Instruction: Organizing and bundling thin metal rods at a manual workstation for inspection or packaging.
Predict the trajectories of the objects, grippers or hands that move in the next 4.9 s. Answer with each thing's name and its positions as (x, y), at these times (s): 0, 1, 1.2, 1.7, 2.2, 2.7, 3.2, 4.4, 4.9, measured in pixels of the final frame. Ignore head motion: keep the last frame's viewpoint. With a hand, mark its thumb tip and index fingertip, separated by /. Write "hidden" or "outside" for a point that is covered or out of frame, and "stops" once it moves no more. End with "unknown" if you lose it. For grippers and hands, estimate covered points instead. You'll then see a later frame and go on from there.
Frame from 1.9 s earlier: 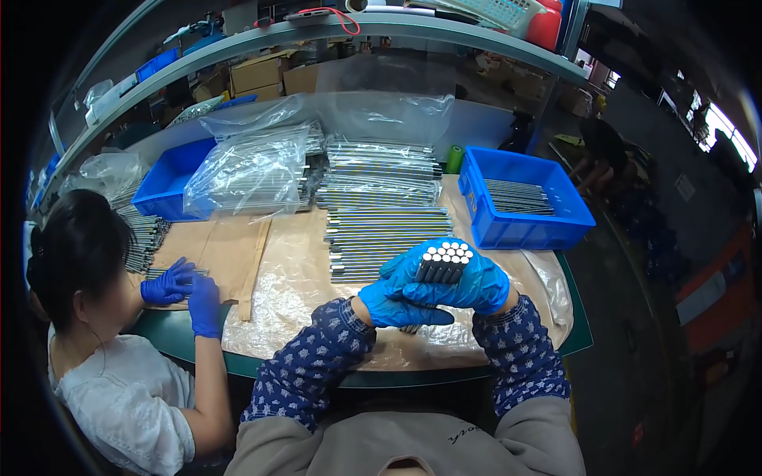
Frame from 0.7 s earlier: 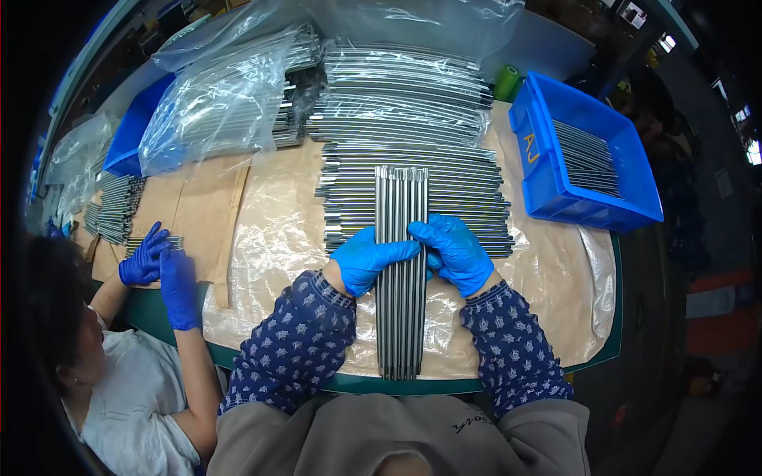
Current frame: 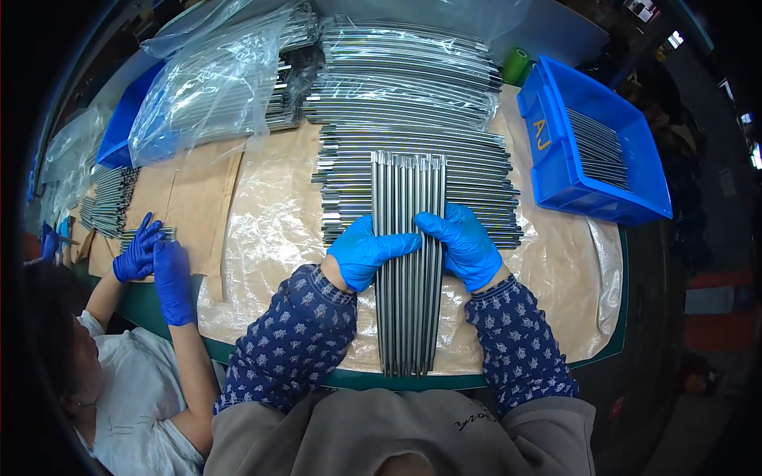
right hand: (422, 217)/(410, 207) (422, 219)/(414, 203) (430, 215)/(419, 199) (440, 213)/(422, 209) (427, 219)/(419, 202) (429, 220)/(417, 201) (431, 221)/(421, 201) stops

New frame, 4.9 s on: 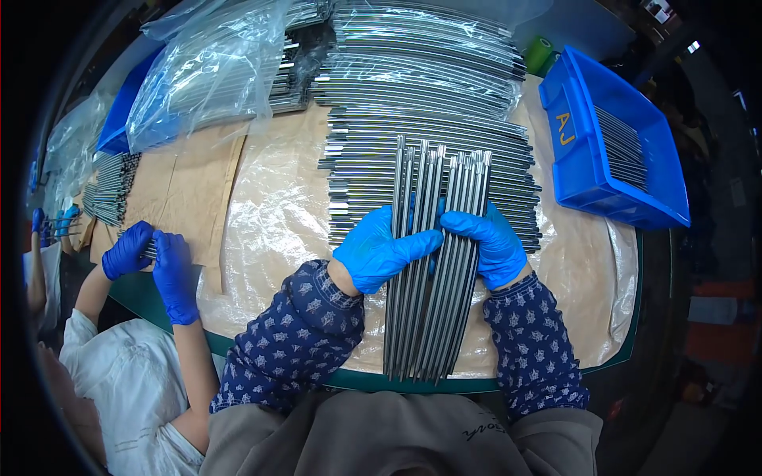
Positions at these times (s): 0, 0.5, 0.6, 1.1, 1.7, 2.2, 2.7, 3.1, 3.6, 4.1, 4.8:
bundle of thin metal rods: (432, 259) (432, 261) (435, 260) (434, 261) (433, 259) (433, 259) (438, 274) (515, 328) (495, 284) (410, 325) (416, 328)
left hand: (436, 236)/(435, 217) (412, 214)/(428, 225) (416, 218)/(429, 227) (435, 233)/(434, 221) (427, 220)/(428, 222) (436, 231)/(429, 215) (444, 235)/(452, 221) (473, 375)/(494, 336) (468, 357)/(478, 329) (429, 369)/(444, 357) (413, 381)/(441, 353)
right hand: (446, 219)/(440, 195) (446, 218)/(437, 195) (446, 217)/(439, 196) (447, 217)/(438, 197) (446, 218)/(439, 197) (448, 217)/(439, 196) (447, 212)/(419, 182) (501, 351)/(480, 300) (441, 331)/(424, 312) (476, 375)/(459, 372) (435, 394)/(418, 381)

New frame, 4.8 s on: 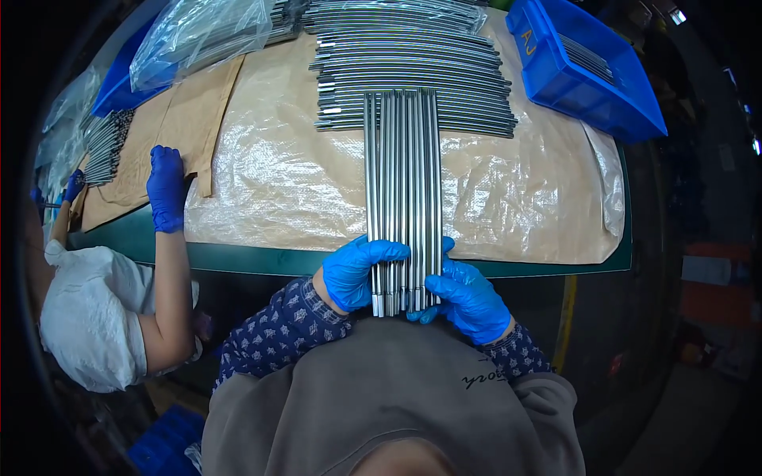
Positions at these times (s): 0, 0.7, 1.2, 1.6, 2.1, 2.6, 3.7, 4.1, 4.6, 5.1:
bundle of thin metal rods: (404, 200) (409, 199) (410, 200) (414, 200) (414, 200) (419, 200) (429, 195) (427, 194) (417, 195) (391, 195)
left hand: (404, 249)/(432, 232) (401, 257)/(418, 234) (407, 257)/(425, 229) (409, 260)/(426, 229) (403, 261)/(418, 237) (402, 263)/(427, 230) (390, 268)/(412, 231) (379, 250)/(399, 220) (352, 205)/(417, 220) (344, 208)/(383, 203)
right hand: (431, 277)/(411, 270) (439, 278)/(416, 267) (448, 277)/(421, 257) (439, 281)/(419, 255) (439, 281)/(417, 258) (453, 276)/(412, 262) (457, 279)/(417, 259) (467, 282)/(418, 255) (481, 277)/(427, 240) (474, 282)/(434, 261)

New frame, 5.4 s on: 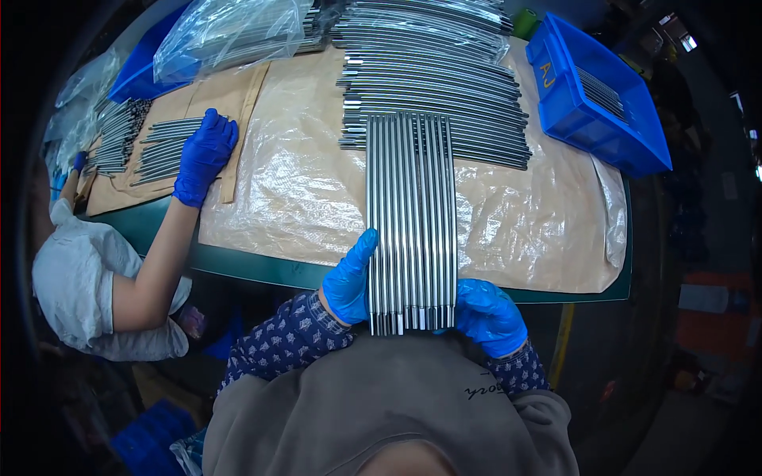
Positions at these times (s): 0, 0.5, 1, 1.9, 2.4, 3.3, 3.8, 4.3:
bundle of thin metal rods: (412, 221) (425, 222) (436, 220) (429, 218) (416, 219) stops
left hand: (367, 234)/(401, 231) (375, 231)/(423, 237) (355, 237)/(406, 244) (379, 235)/(427, 241) (388, 248)/(413, 244) (406, 251)/(443, 240) stops
right hand: (471, 296)/(441, 286) (490, 281)/(435, 271) (482, 288)/(428, 281) (490, 302)/(435, 278) (460, 302)/(431, 286) (445, 296)/(471, 286) (418, 134)/(421, 127) (602, 345)/(596, 347)

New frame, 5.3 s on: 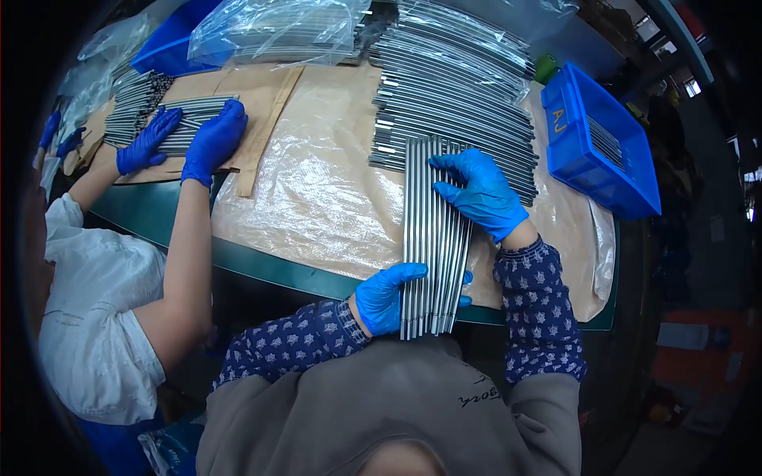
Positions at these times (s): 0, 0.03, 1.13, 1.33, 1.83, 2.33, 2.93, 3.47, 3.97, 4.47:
bundle of thin metal rods: (435, 238) (434, 237) (441, 239) (445, 244) (439, 245) (416, 236) (502, 209) (550, 251) (693, 121) (643, 121)
left hand: (424, 267)/(456, 264) (424, 266)/(457, 263) (424, 269)/(455, 262) (422, 265)/(454, 258) (417, 266)/(448, 259) (426, 277)/(433, 276) (468, 246)/(478, 225) (482, 259)/(496, 216) (478, 232)/(482, 228) unknown
right hand: (437, 184)/(435, 161) (437, 183)/(435, 160) (574, 382)/(565, 384) (539, 379)/(536, 383) (441, 222)/(461, 181) (404, 191)/(436, 162) (475, 228)/(478, 184) (512, 261)/(512, 239) (654, 110)/(655, 99) (626, 106)/(628, 102)

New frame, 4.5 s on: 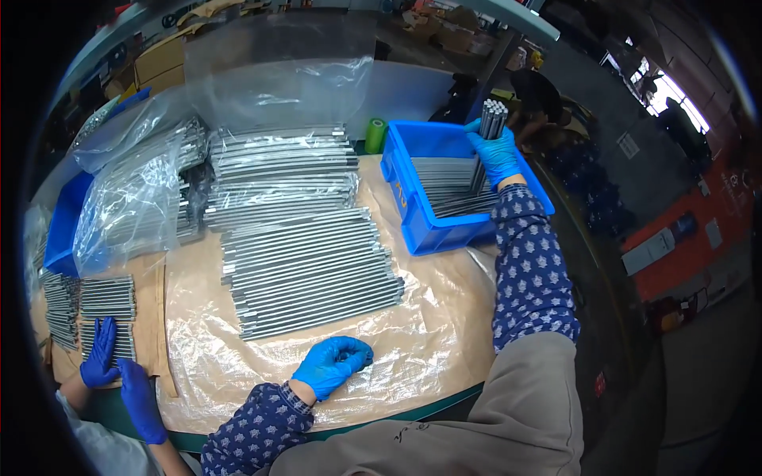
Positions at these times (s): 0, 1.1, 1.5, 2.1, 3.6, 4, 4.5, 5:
bundle of thin metal rods: (487, 145) (449, 185) stops
right hand: (468, 132)/(468, 127) (444, 191)/(432, 178) (442, 161)/(444, 147) (402, 179)/(391, 156) (380, 364)/(393, 360) (550, 383)/(545, 389) (551, 381)/(542, 367) (359, 342)/(344, 306)

